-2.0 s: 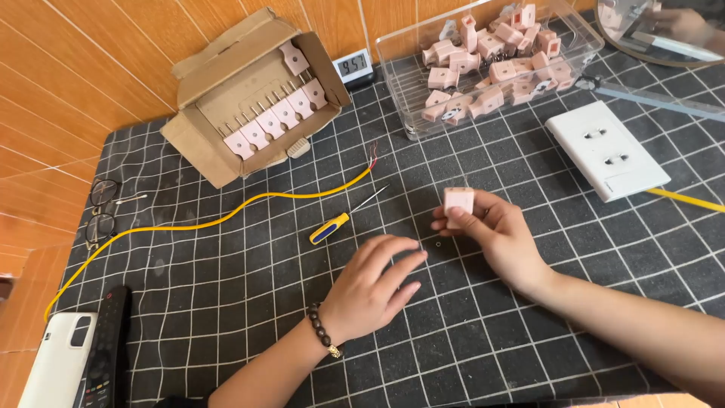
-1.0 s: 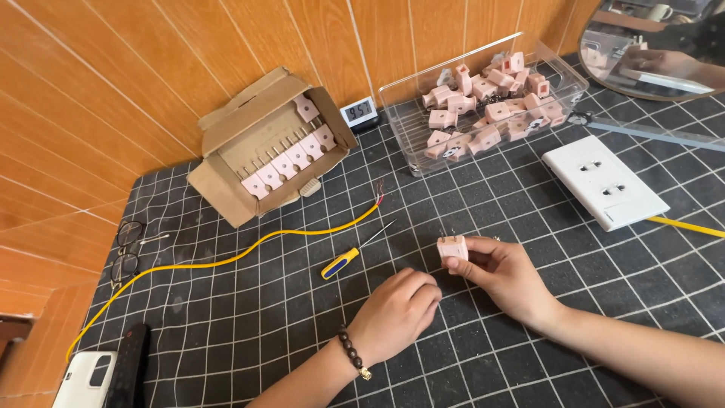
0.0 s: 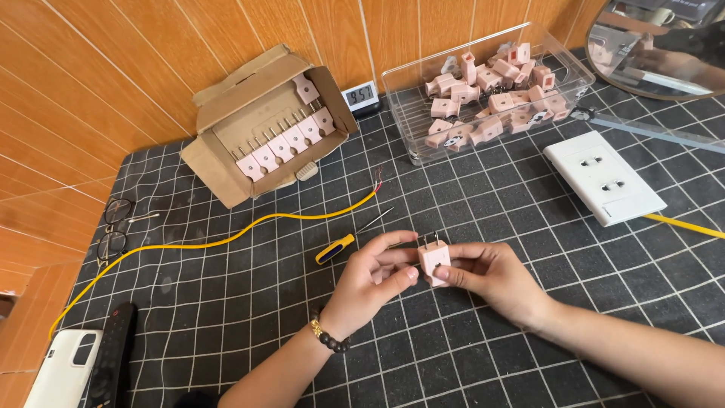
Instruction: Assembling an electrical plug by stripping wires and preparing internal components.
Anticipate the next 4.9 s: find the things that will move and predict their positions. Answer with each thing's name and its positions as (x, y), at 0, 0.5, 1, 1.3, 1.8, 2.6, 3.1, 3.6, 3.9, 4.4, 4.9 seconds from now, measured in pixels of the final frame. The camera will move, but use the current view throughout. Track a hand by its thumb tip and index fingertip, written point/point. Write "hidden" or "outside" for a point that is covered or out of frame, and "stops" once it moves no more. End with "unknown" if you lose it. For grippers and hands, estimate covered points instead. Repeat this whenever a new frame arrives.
pink two-pin plug: (435, 261) (473, 212) (469, 212) (465, 216) (459, 220) stops
yellow and blue screwdriver: (346, 241) (352, 237) (400, 254) (398, 258) (402, 259) (403, 257) (398, 254) (397, 258) (397, 258) (402, 258) (406, 257)
left hand: (416, 273)/(419, 239) (345, 247)/(356, 220) (403, 269)/(401, 247) (402, 268)/(400, 252) (402, 269)/(410, 265) (412, 274)/(409, 255) (400, 265)/(395, 250) (408, 272)/(397, 244) (409, 274)/(399, 242) (408, 272)/(404, 266) (412, 275)/(410, 264)
right hand: (440, 277)/(427, 254) (469, 217)/(464, 215) (466, 231)/(468, 216) (462, 235)/(470, 227) (456, 238)/(466, 227) stops

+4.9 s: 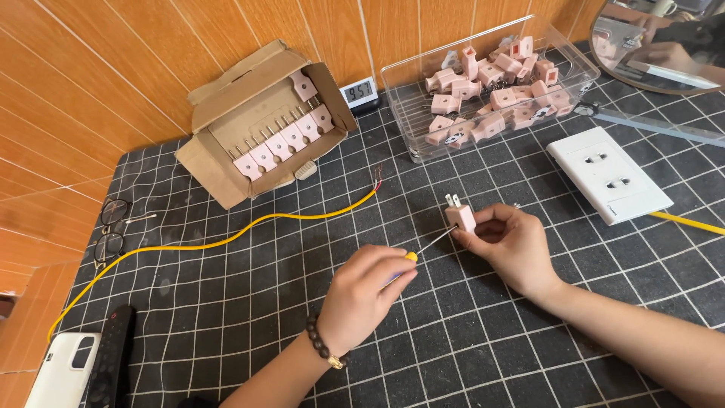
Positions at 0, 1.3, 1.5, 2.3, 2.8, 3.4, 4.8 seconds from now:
pink two-pin plug: (460, 219) (462, 231) (467, 223) (479, 208) (483, 218) (467, 224) (458, 215)
yellow and blue screwdriver: (409, 258) (414, 269) (401, 276) (414, 275) (411, 278) (415, 276) (389, 245)
left hand: (415, 276)/(413, 265) (414, 278)/(414, 262) (419, 279)/(422, 256) (416, 284)/(438, 265) (405, 269)/(442, 274) (417, 287)/(421, 270) (386, 254)/(393, 243)
right hand: (456, 236)/(465, 227) (459, 251)/(468, 242) (465, 247)/(474, 227) (478, 234)/(479, 216) (479, 242)/(492, 221) (465, 243)/(471, 229) (468, 236)/(460, 218)

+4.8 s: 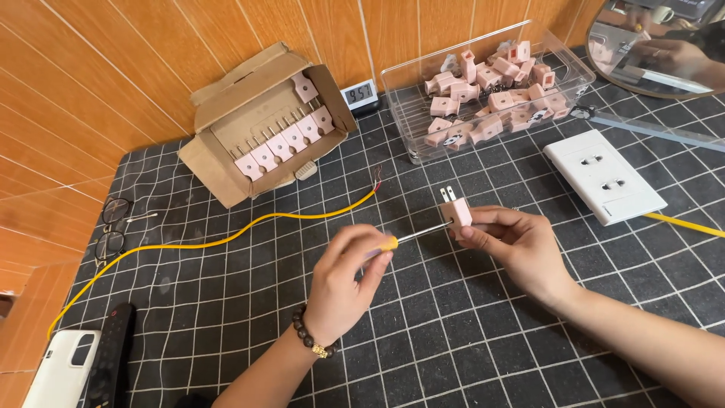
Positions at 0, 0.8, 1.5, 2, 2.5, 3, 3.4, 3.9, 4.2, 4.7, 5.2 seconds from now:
yellow and blue screwdriver: (389, 244) (387, 247) (389, 250) (390, 247) (395, 253) (385, 247) (389, 248) (394, 251) (394, 250) (394, 248) (404, 257)
left hand: (385, 253)/(393, 241) (378, 256)/(381, 230) (397, 266)/(392, 241) (384, 255)/(383, 239) (395, 267)/(404, 262) (379, 253)/(374, 225) (381, 253)/(380, 239) (388, 258)/(392, 243) (388, 259)/(387, 231) (388, 257)/(391, 240) (402, 273)/(415, 264)

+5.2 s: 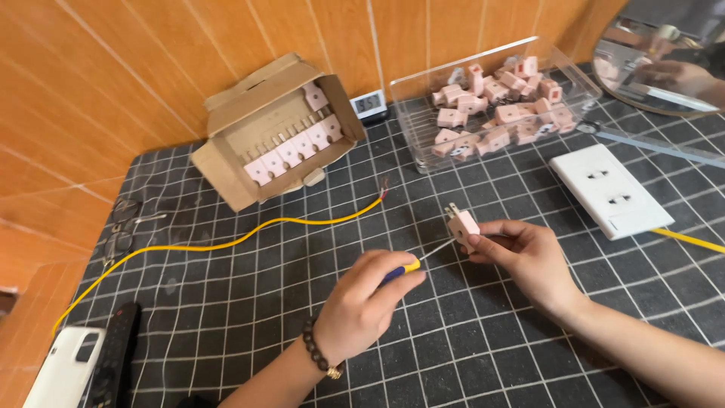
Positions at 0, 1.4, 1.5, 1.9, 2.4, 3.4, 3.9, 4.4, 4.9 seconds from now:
pink two-pin plug: (463, 228) (466, 226) (466, 225) (490, 211) (481, 228) (491, 239) (447, 211) (439, 219) (445, 268)
yellow and blue screwdriver: (410, 265) (401, 260) (411, 261) (400, 264) (414, 280) (420, 284) (396, 266) (392, 263) (386, 279)
left hand: (407, 280)/(421, 272) (402, 271)/(401, 252) (410, 276)/(414, 260) (400, 273)/(398, 256) (414, 292)/(413, 272) (429, 293)/(422, 288) (401, 275)/(406, 272) (397, 273)/(402, 269) (392, 289)/(400, 277)
right hand: (472, 241)/(467, 232) (473, 240)/(469, 231) (473, 239)/(471, 228) (489, 225)/(477, 203) (488, 217)/(468, 233) (482, 265)/(477, 191) (457, 279)/(444, 241) (456, 274)/(445, 261) (455, 287)/(452, 277)

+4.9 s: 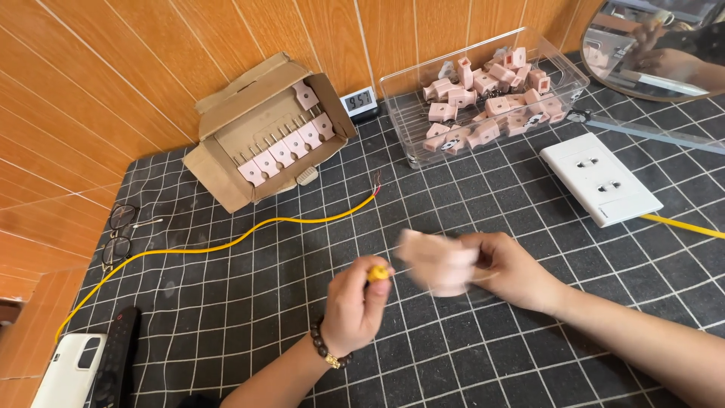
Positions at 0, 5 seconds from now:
yellow and blue screwdriver: (378, 273) (422, 275)
left hand: (384, 283)/(393, 271) (429, 284)/(423, 281)
right hand: (449, 279)/(446, 270) (666, 238)/(641, 213)

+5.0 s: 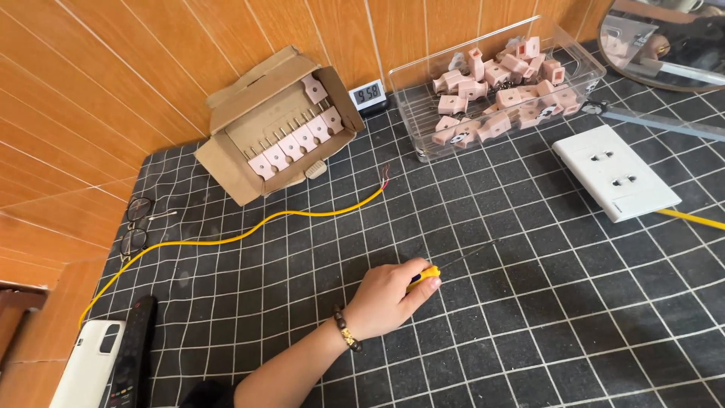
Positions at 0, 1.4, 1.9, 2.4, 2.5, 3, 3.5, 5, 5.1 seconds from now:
pink two-pin plug: hidden (468, 127) (466, 229) (477, 221) (480, 219) (490, 218) (479, 229) stops
yellow and blue screwdriver: (429, 273) (423, 269) (420, 273) (402, 255) (401, 254) (402, 253) (408, 257) (403, 261) (402, 261)
left hand: (436, 282)/(430, 279) (430, 278)/(435, 276) (427, 282)/(432, 256) (410, 266)/(405, 244) (408, 263)/(404, 245) (407, 261)/(406, 243) (407, 260)/(413, 246) (389, 262)/(404, 251) (390, 254)/(408, 258)
right hand: (688, 237)/(662, 211) (468, 140)/(464, 105) (474, 255)/(455, 210) (494, 222)/(475, 173) (495, 220)/(469, 184) (491, 234)/(475, 216) (488, 242)/(462, 207) (488, 248)/(475, 214) (487, 247)/(473, 215)

